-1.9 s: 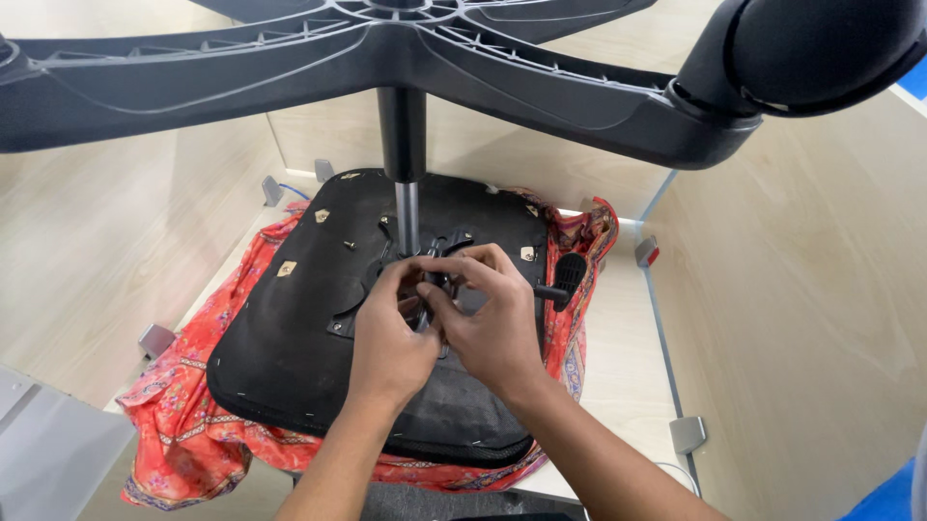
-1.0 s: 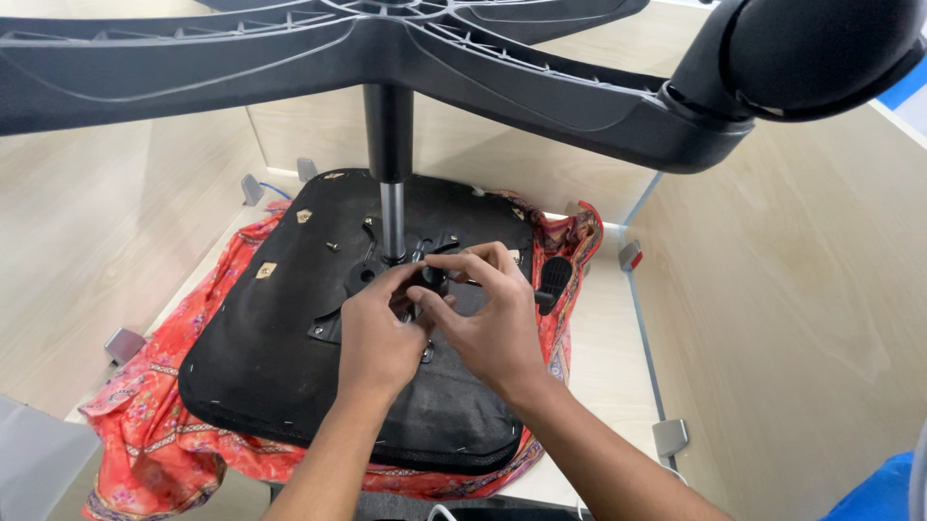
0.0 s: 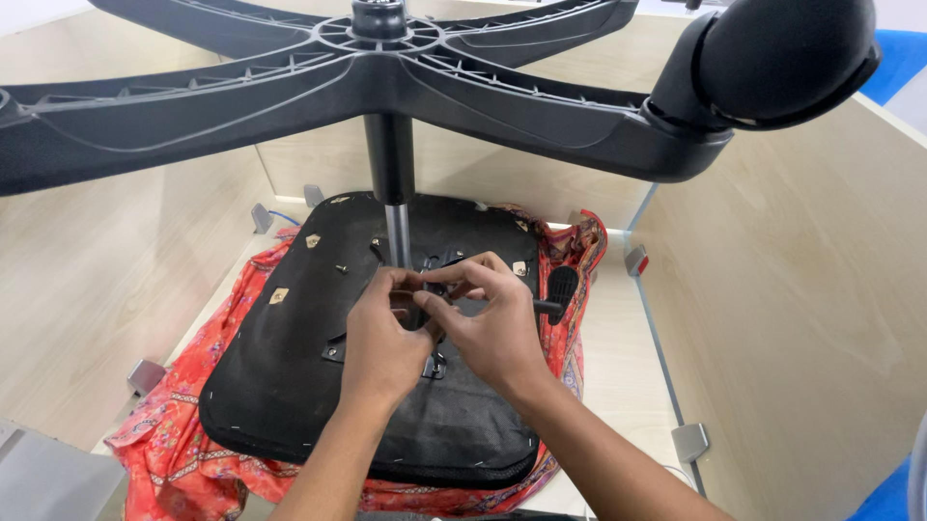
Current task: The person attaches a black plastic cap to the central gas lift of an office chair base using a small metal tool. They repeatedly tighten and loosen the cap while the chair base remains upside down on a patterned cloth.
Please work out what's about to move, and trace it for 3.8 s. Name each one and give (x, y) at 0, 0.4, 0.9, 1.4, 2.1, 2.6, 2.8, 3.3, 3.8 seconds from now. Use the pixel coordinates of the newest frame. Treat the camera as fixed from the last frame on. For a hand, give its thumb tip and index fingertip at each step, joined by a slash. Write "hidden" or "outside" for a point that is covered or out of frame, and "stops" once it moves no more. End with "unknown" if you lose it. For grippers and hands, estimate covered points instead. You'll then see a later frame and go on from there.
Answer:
black-handled screwdriver: (430, 300) (422, 300) (429, 293) (441, 294) (444, 287) (443, 293) (456, 286) (455, 293) (445, 296)
left hand: (442, 310)/(424, 280) (440, 313)/(417, 286) (440, 301)/(430, 280) (449, 316)/(436, 273) (442, 307)/(438, 274) (453, 309)/(436, 278) (457, 311)/(453, 273) (456, 312)/(452, 264) (444, 311)/(431, 282)
right hand: (425, 298)/(428, 275) (418, 299)/(417, 274) (432, 289)/(423, 271) (442, 295)/(446, 269) (451, 282)/(448, 254) (444, 298)/(439, 268) (456, 292)/(458, 257) (450, 293)/(453, 264) (441, 298)/(442, 269)

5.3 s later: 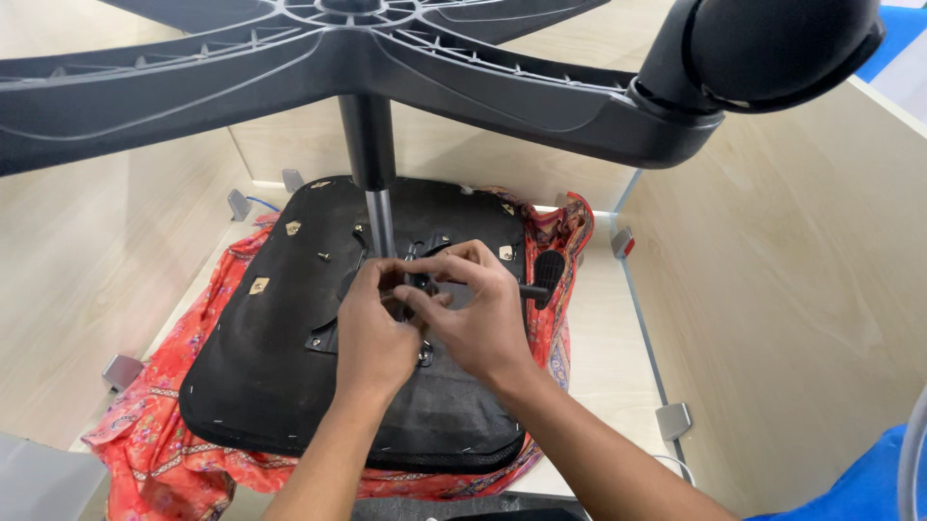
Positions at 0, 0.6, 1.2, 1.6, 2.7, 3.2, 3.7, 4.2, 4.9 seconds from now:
black-handled screwdriver: (416, 289) (411, 285) (430, 292) (445, 290) (422, 291) (418, 284) (416, 285) (422, 283) (431, 289)
left hand: (432, 294)/(409, 265) (416, 302)/(409, 269) (447, 303)/(437, 261) (456, 304)/(443, 254) (438, 304)/(422, 271) (433, 297)/(419, 259) (429, 304)/(417, 259) (429, 299)/(417, 257) (441, 302)/(429, 268)
right hand: (408, 291)/(410, 258) (411, 279)/(405, 255) (436, 296)/(426, 262) (446, 296)/(439, 261) (417, 299)/(411, 266) (417, 289)/(410, 253) (419, 289)/(410, 257) (427, 289)/(419, 255) (430, 297)/(423, 264)

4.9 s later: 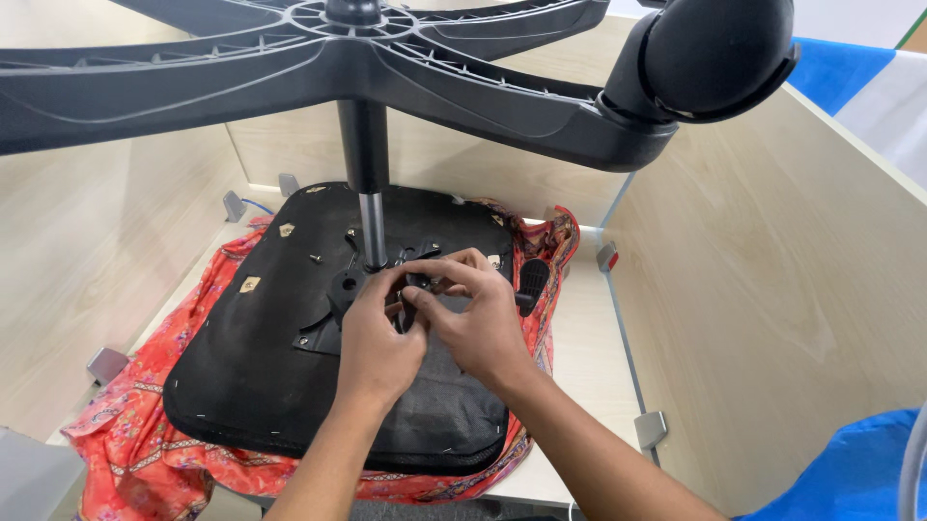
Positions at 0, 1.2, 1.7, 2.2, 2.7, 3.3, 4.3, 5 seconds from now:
left hand: (421, 301)/(411, 268) (423, 297)/(402, 273) (423, 297)/(402, 262) (417, 292)/(400, 259) (412, 297)/(398, 261) (410, 309)/(394, 279) (414, 293)/(401, 258) (424, 296)/(415, 252)
right hand: (410, 296)/(404, 264) (396, 293)/(396, 264) (395, 293)/(390, 266) (397, 287)/(389, 254) (397, 285)/(390, 255) (398, 303)/(388, 274) (399, 278)/(393, 256) (410, 271)/(407, 251)

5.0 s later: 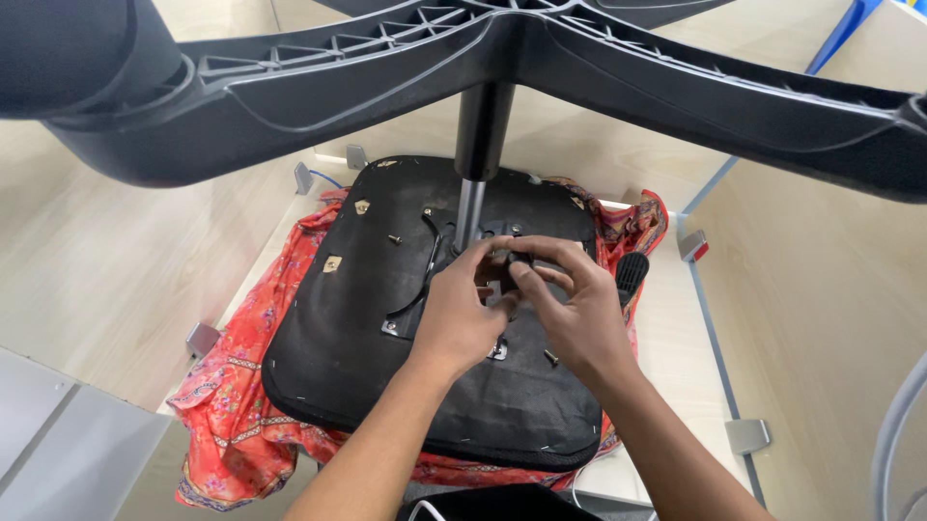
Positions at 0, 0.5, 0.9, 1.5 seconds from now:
left hand: (520, 297)/(511, 247) (523, 293)/(509, 251) (524, 298)/(513, 262) (527, 299)/(506, 270)
right hand: (515, 271)/(511, 248) (520, 275)/(518, 246) (531, 288)/(520, 259) (521, 287)/(511, 259)

